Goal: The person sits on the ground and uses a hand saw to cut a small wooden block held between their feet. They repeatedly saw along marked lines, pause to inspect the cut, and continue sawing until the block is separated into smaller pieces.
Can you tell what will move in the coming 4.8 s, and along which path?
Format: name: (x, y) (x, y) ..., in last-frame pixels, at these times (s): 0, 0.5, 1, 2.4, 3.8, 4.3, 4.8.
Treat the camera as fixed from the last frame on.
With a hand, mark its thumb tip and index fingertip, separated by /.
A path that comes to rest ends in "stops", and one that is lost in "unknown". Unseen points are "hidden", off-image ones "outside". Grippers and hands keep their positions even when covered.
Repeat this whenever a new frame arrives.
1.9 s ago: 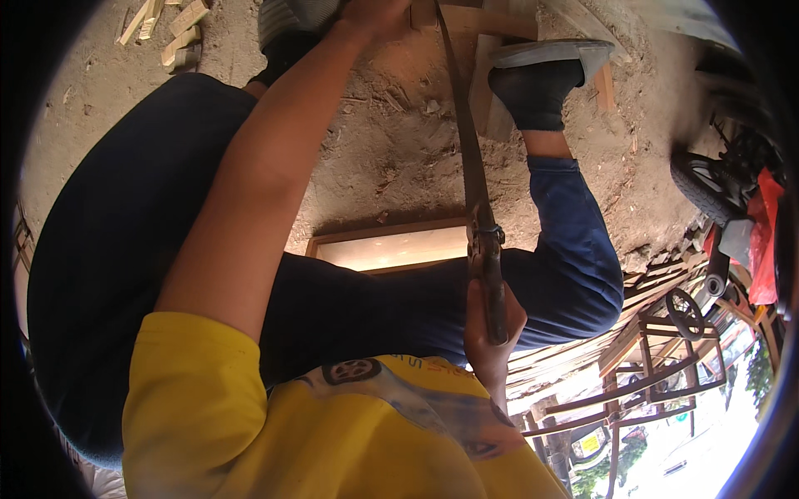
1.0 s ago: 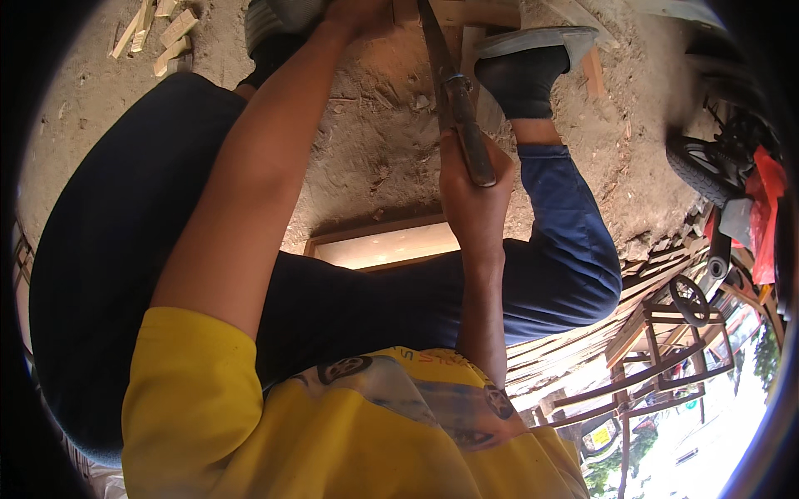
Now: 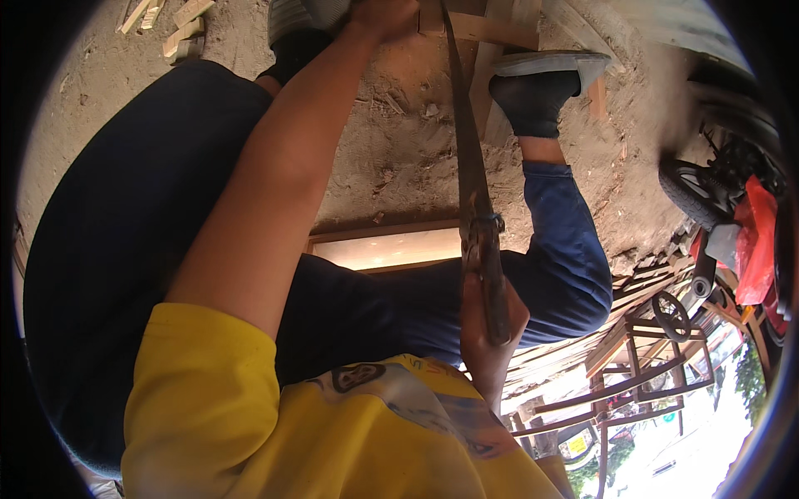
hand saw: (474, 187) (464, 119) (456, 68) (456, 78) (470, 121) (471, 189) (463, 150)
right hand: (468, 246)/(469, 246) (451, 210)/(453, 226) (448, 131)/(448, 139) (452, 148)/(453, 146) (466, 214)/(464, 218) (457, 276)/(460, 289) (439, 258)/(444, 256)

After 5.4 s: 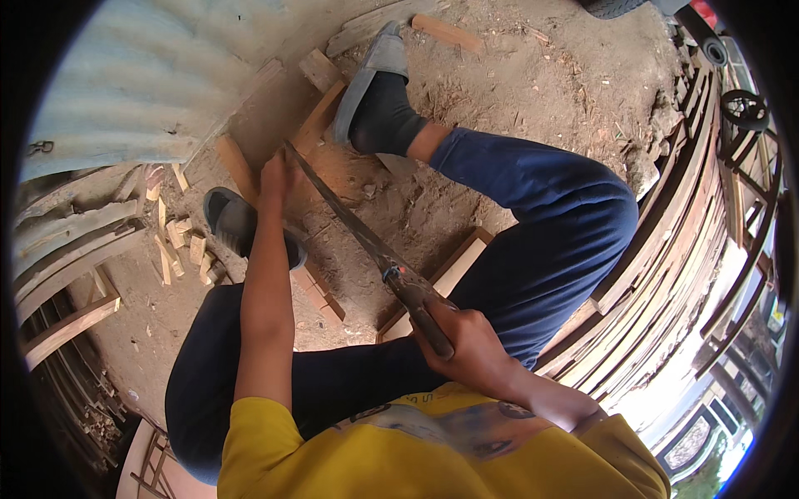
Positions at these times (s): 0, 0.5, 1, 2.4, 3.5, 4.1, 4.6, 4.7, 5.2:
hand saw: (367, 240) (363, 230) (367, 228) (331, 234) (349, 217) (375, 204) (367, 198) (360, 200) (344, 204)
left hand: (292, 159)/(281, 150) (295, 165)/(287, 149) (300, 163)/(296, 148) (308, 156)/(296, 151) (305, 162)/(300, 142) (306, 165)/(305, 164) (309, 164)/(304, 164) (314, 157)/(308, 153) (312, 157)/(301, 151)
right hand: (406, 317)/(415, 311) (420, 311)/(424, 302) (420, 293)/(436, 301) (382, 305)/(398, 311) (396, 273)/(406, 278) (426, 263)/(429, 261) (418, 260)/(429, 265) (414, 264)/(424, 269) (398, 256)/(406, 258)

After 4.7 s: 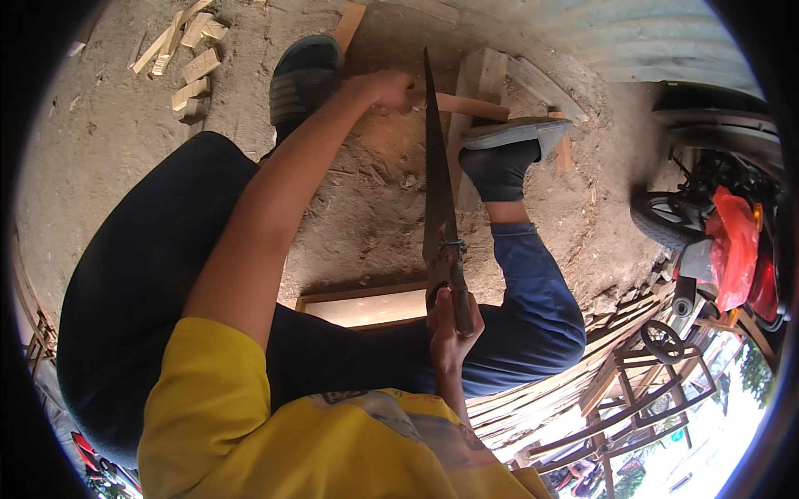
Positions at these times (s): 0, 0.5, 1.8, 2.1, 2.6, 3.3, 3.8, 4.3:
hand saw: (439, 202) (452, 206) (438, 147) (432, 208) (440, 189) (451, 247) (436, 197) (441, 243)
left hand: (404, 112)/(399, 102) (402, 109)/(397, 93) (392, 102)/(391, 92) (396, 104)/(392, 92) (391, 95)/(391, 81) (402, 96)/(398, 86) (400, 92)/(394, 84) (402, 97)/(401, 86)
right hand: (442, 291)/(441, 298) (470, 291)/(462, 291) (420, 206)/(418, 218) (420, 282)/(420, 295) (421, 276)/(424, 288) (437, 329)/(439, 341) (427, 289)/(432, 303) (434, 330)/(432, 332)

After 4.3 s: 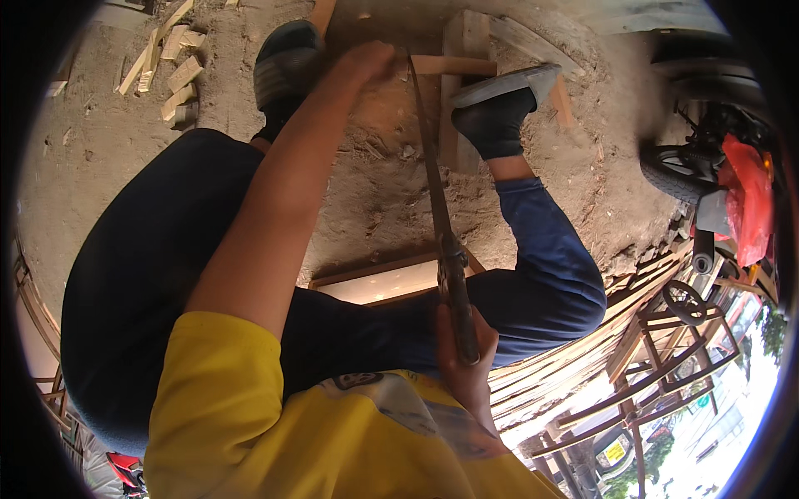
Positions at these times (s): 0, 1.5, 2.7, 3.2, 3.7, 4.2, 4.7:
hand saw: (438, 202) (434, 138) (426, 154) (430, 131) (433, 193) (417, 108) (427, 160)
wooden batten with saw cuts and dark holes: (403, 64) (404, 59) (390, 53) (385, 54) (407, 58) stops
left hand: (388, 70)/(385, 59) (382, 68)/(379, 54) (364, 55)/(372, 44) (365, 56)/(369, 48) (380, 52)/(371, 54) (388, 54)/(374, 59) (390, 56)/(372, 61)
right hand: (441, 294)/(439, 297) (432, 203)/(433, 217) (414, 229)/(417, 243) (410, 217)/(419, 234) (424, 260)/(429, 263) (412, 181)/(412, 184) (423, 215)/(426, 226)

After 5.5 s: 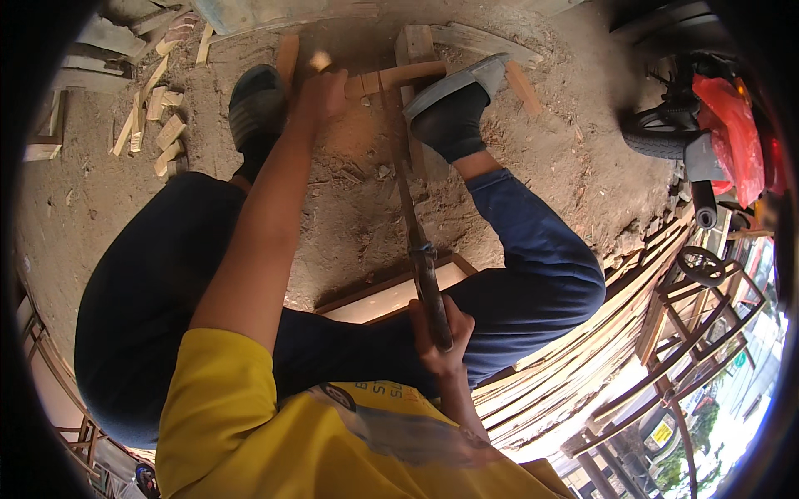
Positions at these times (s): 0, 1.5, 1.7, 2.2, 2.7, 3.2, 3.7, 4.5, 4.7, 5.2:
hand saw: (411, 215) (580, 199) (600, 188) (589, 187) (585, 191) (605, 192) (674, 275) (685, 250) (648, 188) (660, 146)
wooden batten with saw cuts and dark holes: (358, 85) (342, 87) (342, 87) (342, 87) (342, 87) (342, 87) (342, 87) (337, 80) (340, 87) (338, 50)
long notched wooden batten: (286, 60) (287, 142) (280, 135) (274, 138) (267, 137) (270, 149) stops
left hand: (344, 97)/(341, 79) (287, 167)/(263, 163) (289, 163)/(266, 162) (285, 154)/(264, 156) (283, 148)/(253, 151) (220, 138)/(212, 146) (204, 61)/(207, 54) (299, 106)/(303, 74) (302, 109)/(300, 83) (313, 69)/(298, 48)
right hand: (419, 300)/(429, 313) (572, 254)/(561, 271) (580, 257)/(565, 274) (578, 251)/(563, 267) (574, 247)/(562, 262) (580, 253)/(567, 262) (632, 347)/(615, 353) (653, 363)/(635, 363) (668, 325)/(642, 341) (686, 263)/(667, 273)

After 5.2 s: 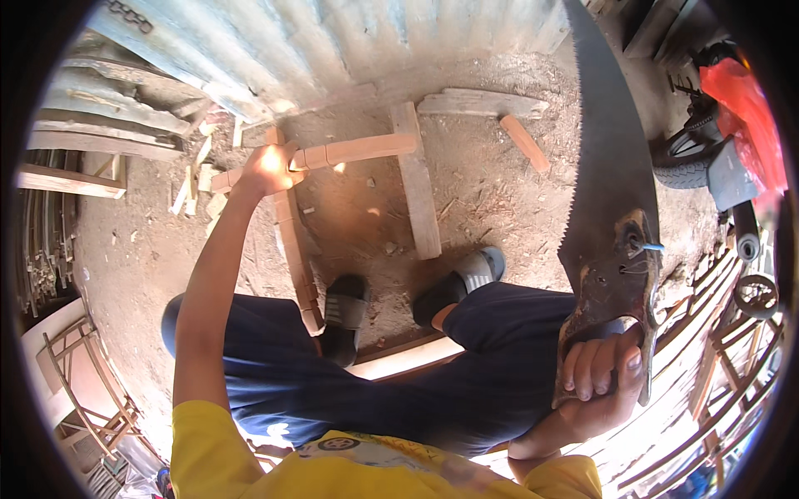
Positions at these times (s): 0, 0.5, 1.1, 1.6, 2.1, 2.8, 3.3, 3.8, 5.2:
hand saw: (612, 200) (679, 289) (691, 230) (497, 240) (477, 231) (416, 241) (371, 245) (432, 225) (408, 231)
wooden batten with saw cuts and dark holes: (310, 158) (167, 210) (189, 216) (238, 220) (235, 218) (273, 218) (277, 226) (256, 212) (250, 213)
left hand: (304, 170)/(291, 151) (213, 177)/(182, 151) (240, 239)/(236, 200) (269, 259)/(278, 224) (267, 260)/(284, 208) (256, 181)/(293, 162) (276, 244)/(308, 177) (285, 226)/(284, 186) (285, 226)/(277, 163)
right hand: (645, 360)/(620, 372) (585, 498)/(567, 477) (565, 489)/(559, 453) outside/(505, 432) (489, 491)/(495, 432) (451, 476)/(476, 421) (451, 469)/(454, 425) (511, 463)/(471, 399) (519, 437)/(487, 430)

